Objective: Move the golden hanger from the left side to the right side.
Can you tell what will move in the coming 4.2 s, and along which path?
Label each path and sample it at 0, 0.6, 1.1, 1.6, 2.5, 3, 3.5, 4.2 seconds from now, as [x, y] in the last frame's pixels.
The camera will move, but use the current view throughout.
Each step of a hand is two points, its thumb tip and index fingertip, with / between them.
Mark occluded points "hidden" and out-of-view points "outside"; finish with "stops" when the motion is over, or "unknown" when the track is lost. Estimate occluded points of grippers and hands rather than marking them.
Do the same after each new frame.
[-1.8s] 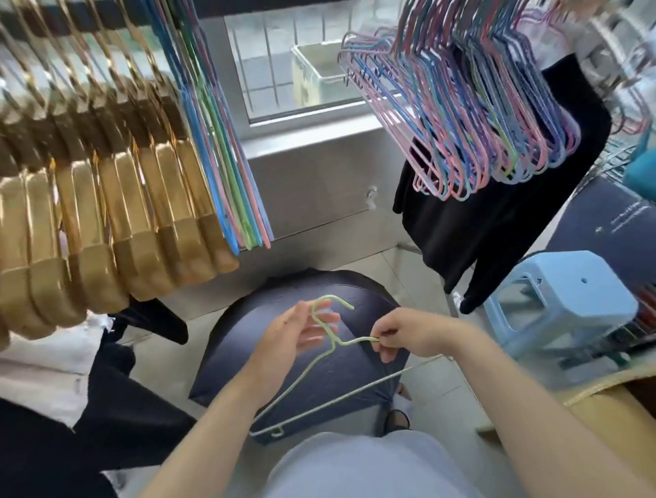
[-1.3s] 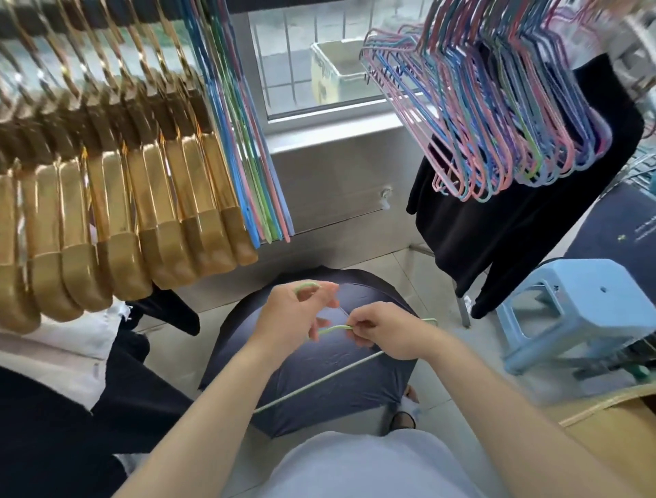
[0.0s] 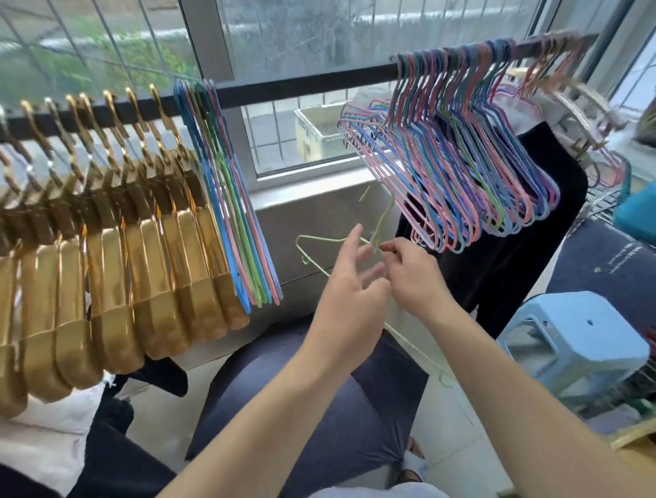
pale green wire hanger: [371, 287] [394, 174] [399, 174] [390, 183] [393, 176] stops
lavender blue wire hanger: [254, 226] [254, 226] [254, 226] [254, 226] [252, 215] [266, 186] [298, 191] [348, 265]
left hand: [380, 283]/[362, 223] [169, 40]/[154, 45] [167, 40]/[161, 64] [171, 43]/[165, 70] [184, 52]/[162, 81] [192, 63]/[162, 82] [181, 53]/[158, 71] [176, 39]/[142, 34]
right hand: [390, 250]/[379, 245] [410, 115]/[402, 109] [399, 125]/[391, 118] [406, 101]/[405, 107] [241, 189]/[247, 204] [285, 202]/[276, 172] [316, 182]/[305, 173] [374, 267]/[356, 252]

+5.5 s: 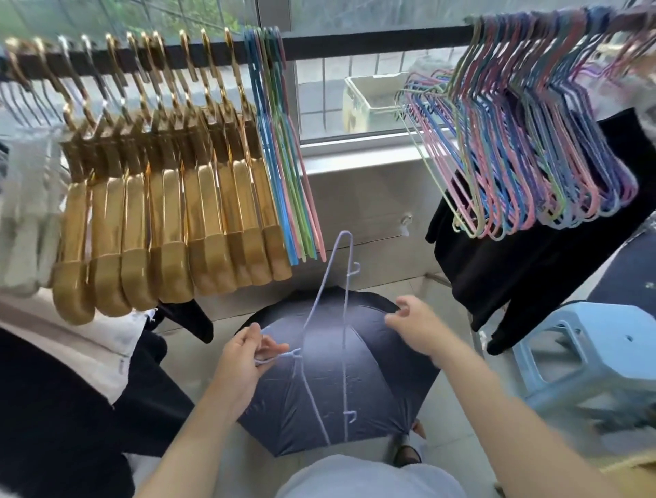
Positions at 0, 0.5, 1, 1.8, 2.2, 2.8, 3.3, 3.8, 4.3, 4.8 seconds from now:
lavender blue wire hanger: [328, 344] [383, 343] [378, 309] [452, 173] [447, 165] [452, 164] [449, 158] stops
pink wire hanger: [303, 175] [303, 175] [303, 175] [303, 175] [303, 175] [303, 175] [303, 171] [316, 174] [352, 132] [387, 121]
left hand: [256, 327]/[270, 342] [287, 328]/[288, 345] [375, 281]/[385, 302] outside/[235, 24] outside/[237, 29] [260, 2]/[241, 26] [276, 20]/[238, 48] [283, 34]/[237, 49] [280, 33]/[237, 43] [278, 32]/[239, 6]
right hand: [385, 320]/[395, 303] [410, 338]/[400, 335] [375, 334]/[369, 313] [452, 81]/[445, 103] [462, 97]/[448, 112] [463, 82]/[461, 93] [302, 140]/[306, 161] [316, 163]/[311, 174] [352, 117]/[344, 127] [387, 114]/[383, 127]

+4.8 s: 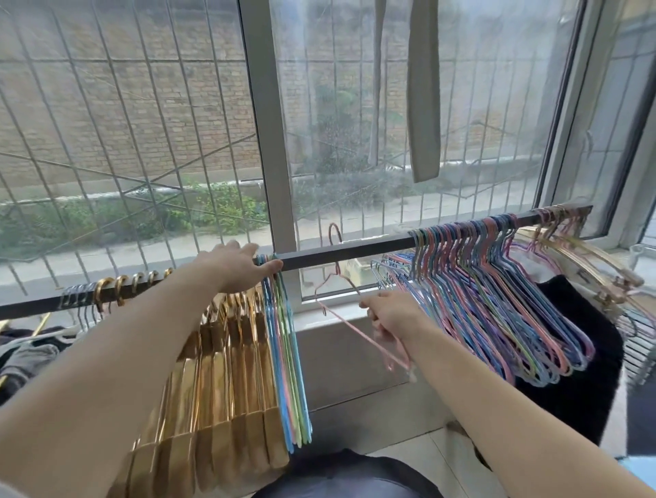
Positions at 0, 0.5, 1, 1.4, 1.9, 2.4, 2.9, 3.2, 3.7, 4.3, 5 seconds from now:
pink wire hanger: [361, 318] [375, 390] outside outside outside outside outside [397, 493] [439, 353] [420, 326] [420, 322]
left hand: [282, 259]/[256, 240] [381, 426]/[405, 435] outside outside outside outside outside [394, 443]/[403, 433] [257, 244]/[253, 235] [260, 247]/[244, 253] [262, 247]/[243, 257]
right hand: [364, 302]/[362, 312] [383, 392]/[389, 401] outside outside/[429, 493] outside outside outside [402, 449]/[394, 460] [411, 286]/[413, 303] [410, 274]/[413, 281] [349, 287]/[361, 304]

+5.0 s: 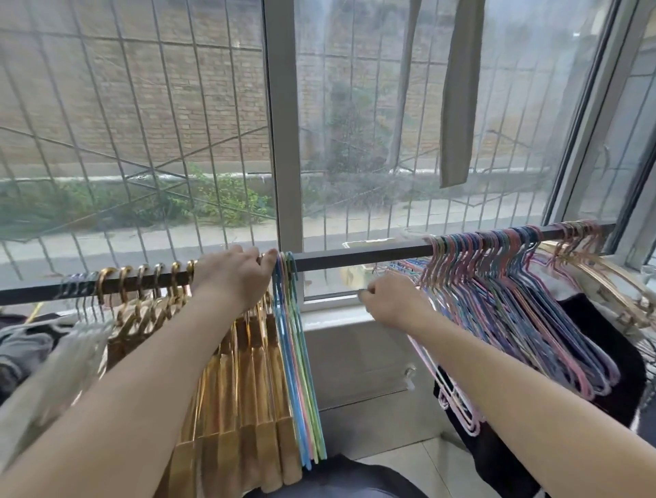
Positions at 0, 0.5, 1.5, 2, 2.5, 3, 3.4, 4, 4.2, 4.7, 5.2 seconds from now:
turquoise wire hanger: [310, 370] [305, 366] [385, 333] [387, 362] outside outside outside outside outside [429, 481] [441, 350]
left hand: [275, 246]/[252, 254] [274, 249]/[250, 255] [274, 251]/[251, 251] [368, 273]/[374, 266] outside outside outside outside outside [368, 394]/[377, 366] [286, 253]/[268, 241]
right hand: [363, 294]/[375, 312] [302, 328]/[303, 342] [381, 301]/[374, 311] [384, 339]/[383, 350] outside outside outside [375, 495]/outside [376, 483]/outside [428, 420]/[407, 400] [421, 280]/[416, 289]

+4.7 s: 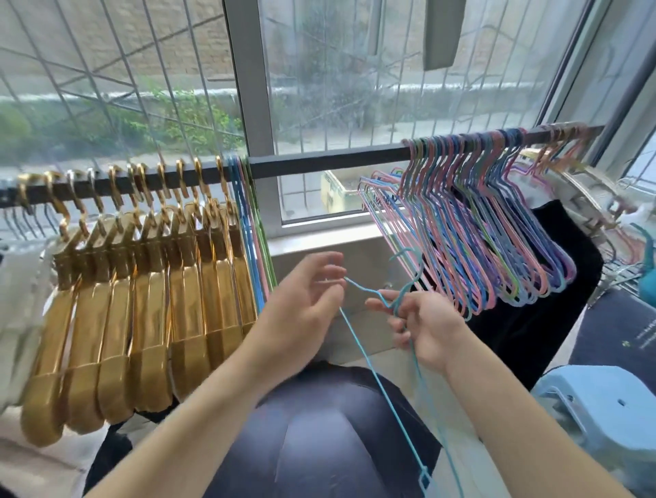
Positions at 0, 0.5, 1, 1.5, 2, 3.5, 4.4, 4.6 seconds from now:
turquoise wire hanger: [395, 359] [413, 253] [409, 252] [406, 238] stops
green wire hanger: [262, 241] [262, 241] [262, 241] [262, 241] [267, 260] [350, 288] [372, 459] [362, 487]
left hand: [335, 285]/[344, 257] [241, 141]/[223, 133] [241, 141]/[221, 142] [238, 144]/[222, 144] [234, 146]/[219, 142] [235, 139]/[218, 131] [349, 436]/[345, 391] [337, 473]/[340, 468]
right hand: [396, 311]/[378, 295] [397, 176]/[392, 187] [407, 188]/[401, 201] [314, 185]/[323, 202] [258, 227]/[268, 215] [341, 281]/[336, 286] [405, 443]/[399, 456] [397, 458]/[392, 474]

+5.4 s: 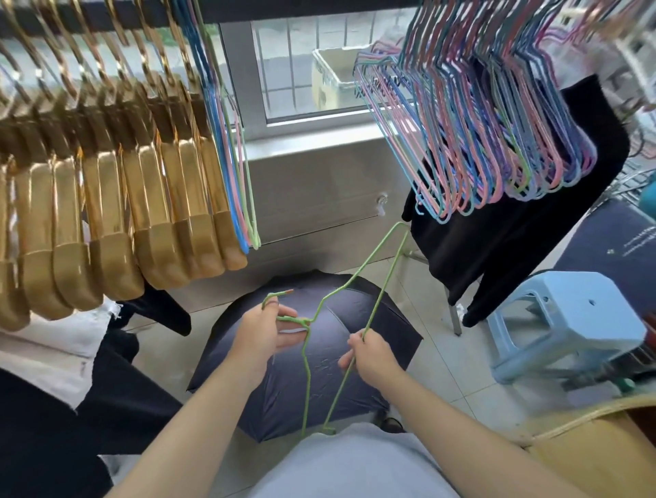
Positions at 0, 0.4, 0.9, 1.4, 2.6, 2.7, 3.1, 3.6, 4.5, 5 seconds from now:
green wire hanger: [343, 323] [333, 313] [378, 231] [417, 137] [408, 122] [412, 119] [406, 106] [418, 52] stops
pale green wire hanger: [245, 164] [245, 164] [245, 164] [245, 164] [245, 164] [245, 164] [245, 164] [246, 165] [325, 83] [357, 186]
left hand: [272, 300]/[291, 317] [294, 277]/[320, 292] [328, 87]/[334, 67] outside [216, 11]/outside [217, 23]/outside [214, 20]/[196, 4] [203, 4]/[189, 2] outside outside
right hand: [354, 341]/[349, 349] [353, 296]/[353, 292] [381, 186]/[372, 179] [403, 56]/[402, 79] outside/[415, 25] outside/[416, 14] outside/[373, 18] [216, 101]/[228, 122] [325, 48]/[311, 26] [354, 159]/[337, 159]

